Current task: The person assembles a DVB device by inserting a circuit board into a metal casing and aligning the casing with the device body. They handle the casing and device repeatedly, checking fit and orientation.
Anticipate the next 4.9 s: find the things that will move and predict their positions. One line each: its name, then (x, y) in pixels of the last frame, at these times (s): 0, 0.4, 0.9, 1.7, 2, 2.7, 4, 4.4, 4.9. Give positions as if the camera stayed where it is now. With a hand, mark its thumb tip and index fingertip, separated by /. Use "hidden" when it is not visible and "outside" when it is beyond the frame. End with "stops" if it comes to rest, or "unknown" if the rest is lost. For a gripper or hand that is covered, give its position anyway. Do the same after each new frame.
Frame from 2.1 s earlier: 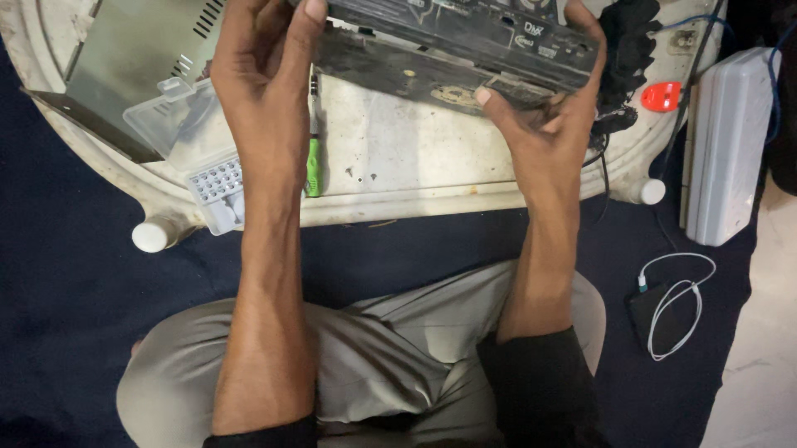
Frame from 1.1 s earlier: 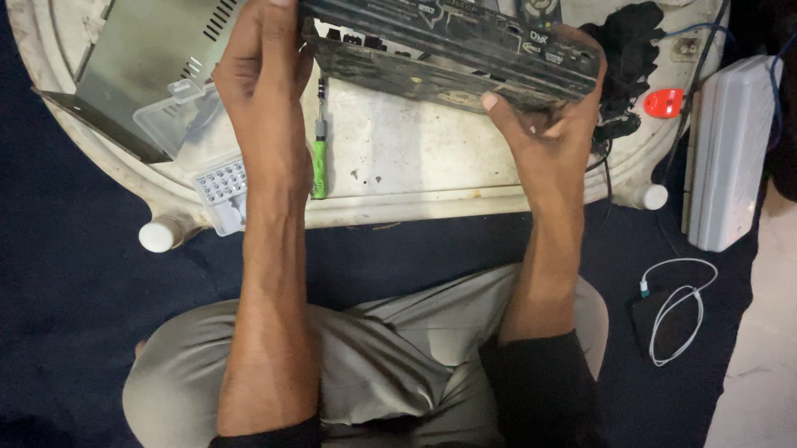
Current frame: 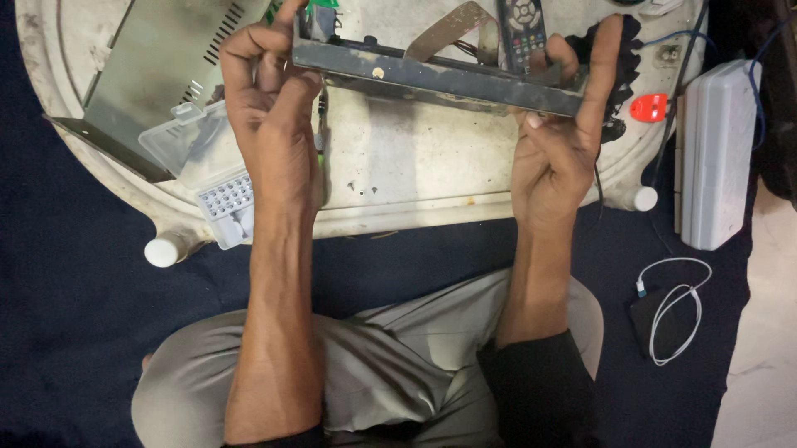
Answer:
left hand: (312, 80)/(284, 51) (313, 79)/(290, 28) (306, 44)/(298, 15) (294, 44)/(306, 33) (305, 50)/(300, 16) (312, 53)/(295, 21) (297, 45)/(293, 27) stops
right hand: (529, 125)/(613, 31) (529, 122)/(606, 28) (544, 90)/(560, 41) (545, 77)/(529, 65) (548, 77)/(533, 63) (506, 94)/(553, 47) (513, 76)/(578, 26) (514, 77)/(577, 26) (553, 72)/(563, 24)

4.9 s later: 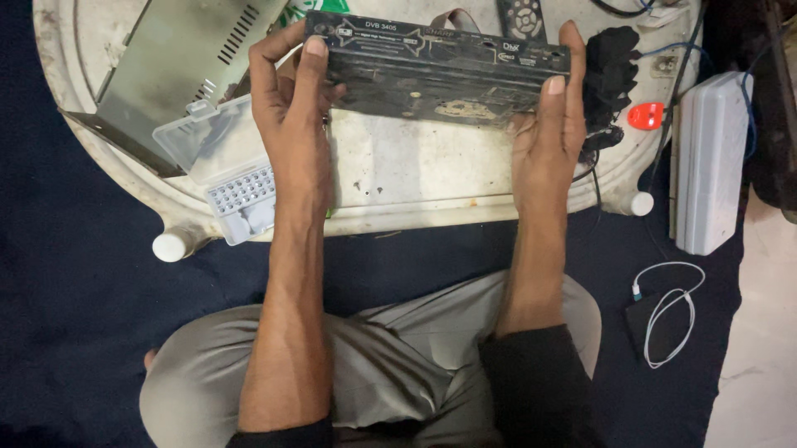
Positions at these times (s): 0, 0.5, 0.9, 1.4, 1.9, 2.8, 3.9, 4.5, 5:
black DVB receiver body: (438, 72) (439, 73) (437, 71) (440, 68) (441, 70) (443, 70) (436, 91) (414, 107) (407, 90)
left hand: (315, 48)/(309, 28) (313, 48)/(308, 27) (306, 49)/(307, 31) (297, 45)/(308, 32) (304, 46)/(312, 31) (309, 46)/(312, 30) (320, 95)/(316, 85) (322, 173)/(307, 148) (340, 143)/(316, 138)
right hand: (558, 79)/(566, 34) (586, 82)/(566, 32) (578, 79)/(566, 34) (575, 78)/(570, 34) (562, 80)/(567, 34) (558, 73)/(561, 49) (556, 134)/(557, 113) (510, 167)/(527, 139) (508, 132)/(515, 125)

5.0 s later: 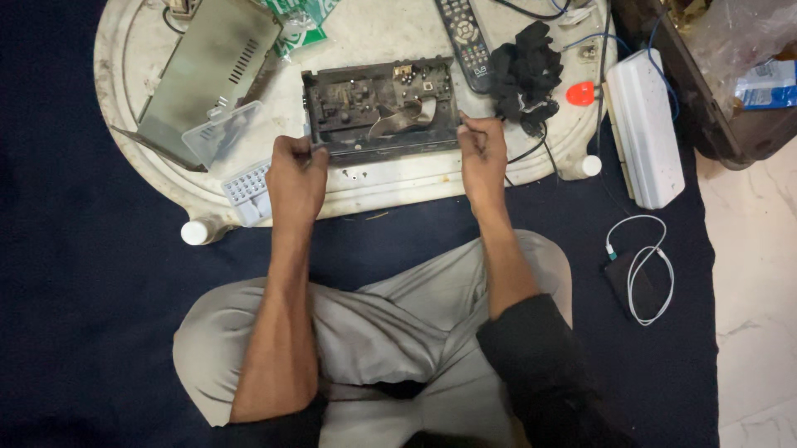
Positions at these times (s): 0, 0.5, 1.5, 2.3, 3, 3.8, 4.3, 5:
black DVB receiver body: (381, 112) (382, 105) (361, 118) (383, 124) stops
vented metal casing cover: (204, 77) (204, 77) (204, 77) (204, 77) (177, 66) (365, 30) (403, 55) (392, 47)
left hand: (322, 149)/(303, 147) (322, 149)/(305, 144) (342, 162)/(317, 146) (225, 79)/(182, 75) (209, 62)/(179, 48) (331, 62)/(318, 55) (319, 74)/(299, 48) (301, 86)/(290, 64)
right hand: (461, 129)/(466, 124) (459, 128)/(465, 121) (387, 129)/(381, 107) (221, 49)/outside (254, 12)/(256, 3) (464, 48)/(468, 35) (498, 81)/(501, 69) (504, 71)/(491, 51)

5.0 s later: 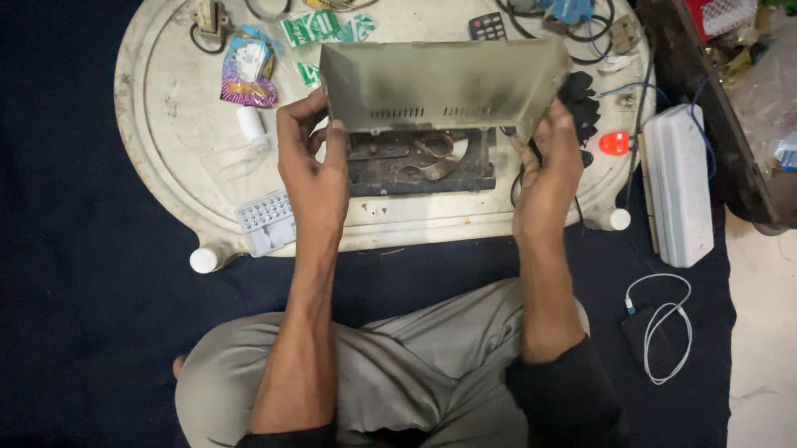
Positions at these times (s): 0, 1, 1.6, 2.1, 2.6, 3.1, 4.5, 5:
vented metal casing cover: (438, 87) (435, 104) (427, 104) (423, 125) stops
left hand: (336, 126)/(325, 101) (325, 111)/(323, 122) (330, 124)/(327, 133) (334, 137)/(325, 144) (336, 139)/(325, 146) (336, 139)/(331, 126) (334, 137)/(328, 125) (330, 131)/(333, 128)
right hand: (565, 125)/(546, 96) (552, 118)/(541, 121) (526, 142)/(533, 119) (515, 137)/(526, 133) (508, 140)/(523, 135) (505, 143)/(519, 127) (513, 135)/(522, 129) (517, 137)/(523, 129)

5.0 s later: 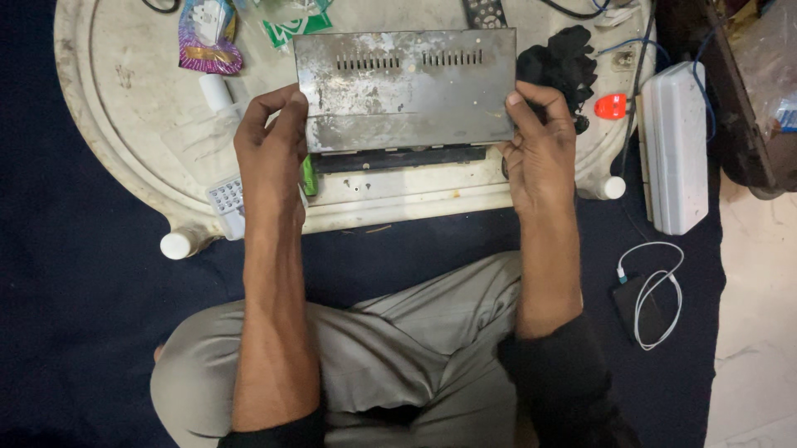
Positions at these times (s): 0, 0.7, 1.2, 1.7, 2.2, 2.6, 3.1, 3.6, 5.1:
vented metal casing cover: (407, 90) (404, 91) (400, 94) stops
left hand: (299, 97)/(303, 93) (301, 96)/(300, 90) (302, 103)/(300, 91) (317, 118)/(304, 98) stops
right hand: (512, 99)/(518, 90) (507, 99)/(518, 90) (500, 106)/(509, 94) (496, 107)/(504, 97) (490, 110)/(500, 103) (488, 111)/(500, 104) (488, 109)/(499, 104) (491, 110)/(501, 105) (492, 107)/(488, 96)

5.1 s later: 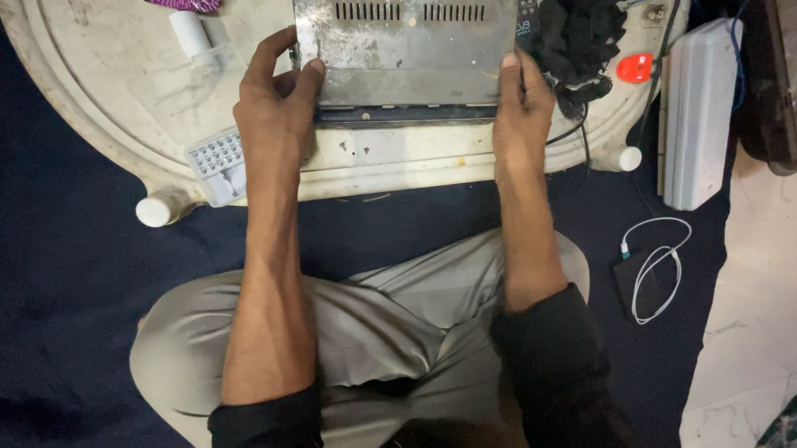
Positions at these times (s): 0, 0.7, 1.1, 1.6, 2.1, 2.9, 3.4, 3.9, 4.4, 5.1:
vented metal casing cover: (408, 46) (407, 44) (407, 50) (408, 50) (409, 55) (413, 63) stops
left hand: (316, 67)/(293, 32) (318, 61)/(292, 31) (319, 53)/(289, 45) (324, 51)/(297, 56) (317, 29)/(290, 43) (328, 26)/(296, 37) (326, 25)/(296, 41) (325, 29)/(295, 46) (327, 31)/(295, 52) (323, 30)/(290, 51)
right hand: (510, 60)/(504, 47) (509, 58)/(494, 59) (509, 51)/(497, 63) (505, 55)/(494, 48) (504, 31)/(502, 29) (497, 30)/(508, 22) (504, 24)/(517, 19) (513, 15)/(504, 13) (509, 25)/(494, 25) (506, 35)/(493, 65)

